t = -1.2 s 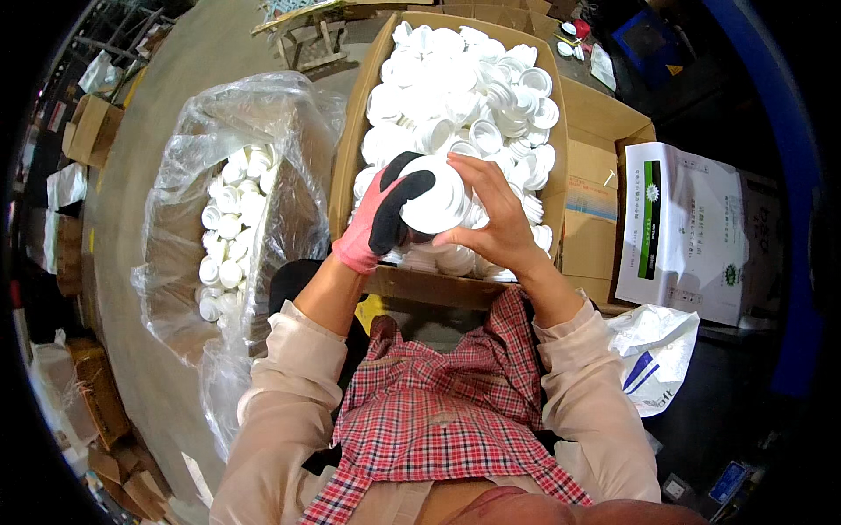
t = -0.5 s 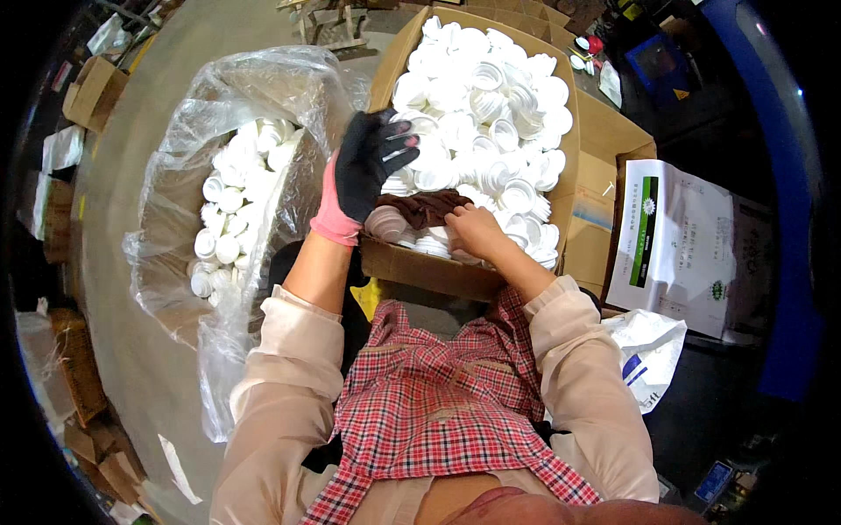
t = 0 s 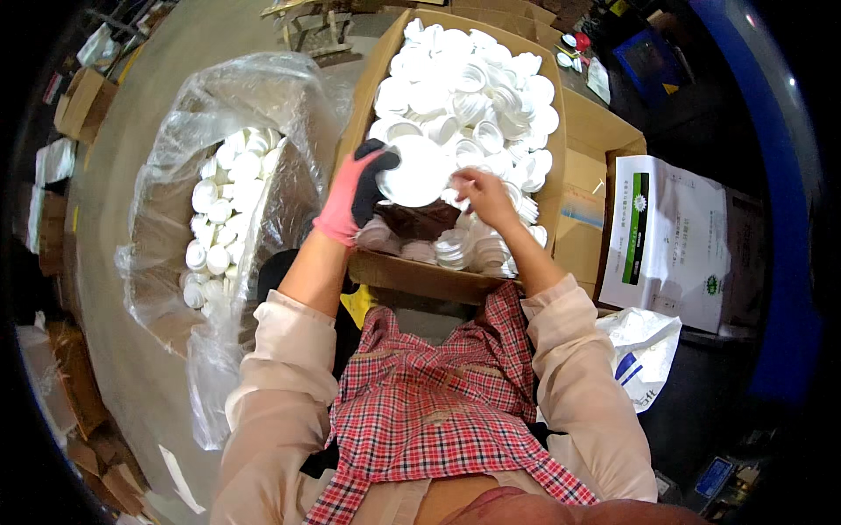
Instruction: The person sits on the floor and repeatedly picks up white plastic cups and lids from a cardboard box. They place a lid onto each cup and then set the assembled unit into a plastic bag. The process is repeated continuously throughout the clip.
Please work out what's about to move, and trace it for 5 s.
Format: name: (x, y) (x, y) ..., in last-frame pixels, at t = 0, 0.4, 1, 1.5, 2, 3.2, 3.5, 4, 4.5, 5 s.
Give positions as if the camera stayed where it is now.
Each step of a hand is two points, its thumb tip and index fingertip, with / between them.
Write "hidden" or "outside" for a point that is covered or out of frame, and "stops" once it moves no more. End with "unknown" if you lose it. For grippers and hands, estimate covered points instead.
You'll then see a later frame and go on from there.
brown cloth: (419, 219) (430, 201) (453, 192) (481, 198) (459, 232) stops
white plastic cup: (414, 172) (400, 141) (433, 153) (449, 183) (405, 142) (455, 174) (452, 174) (478, 186) (465, 166) (442, 167)
white plastic lid: hidden hidden hidden hidden hidden (463, 171) (457, 171) (484, 179) (466, 162) (442, 163)
left hand: (394, 160)/(402, 155) (351, 118)/(402, 106) (401, 135)/(442, 129) (443, 172)/(448, 140) (364, 115)/(427, 111) (465, 196)/(463, 141) (463, 191)/(459, 144) (476, 207)/(471, 166) (439, 156)/(459, 149) (414, 145)/(440, 145)
right hand: (449, 189)/(451, 180) (450, 191)/(442, 175) (473, 195)/(460, 167) (474, 180)/(471, 154) (517, 192)/(523, 186) (472, 208)/(471, 159) (471, 207)/(466, 160) (514, 153)/(494, 164) (548, 141)/(494, 139) (461, 202)/(472, 150)

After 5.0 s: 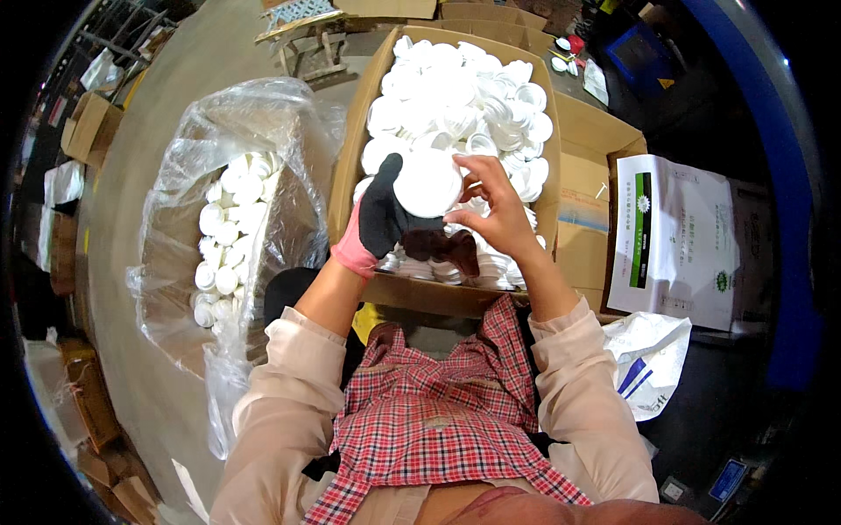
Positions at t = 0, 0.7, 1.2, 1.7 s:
brown cloth: (442, 248) (442, 248) (415, 241) (416, 226)
white plastic cup: (427, 185) (419, 203) hidden hidden
white plastic lid: (427, 181) (420, 199) hidden hidden
left hand: (397, 166)/(426, 163) (399, 190)/(404, 172) (293, 157)/(334, 141) (343, 168)/(360, 152)
right hand: (448, 219)/(456, 166) (429, 235)/(437, 168) (434, 252)/(423, 234) (511, 172)/(506, 162)

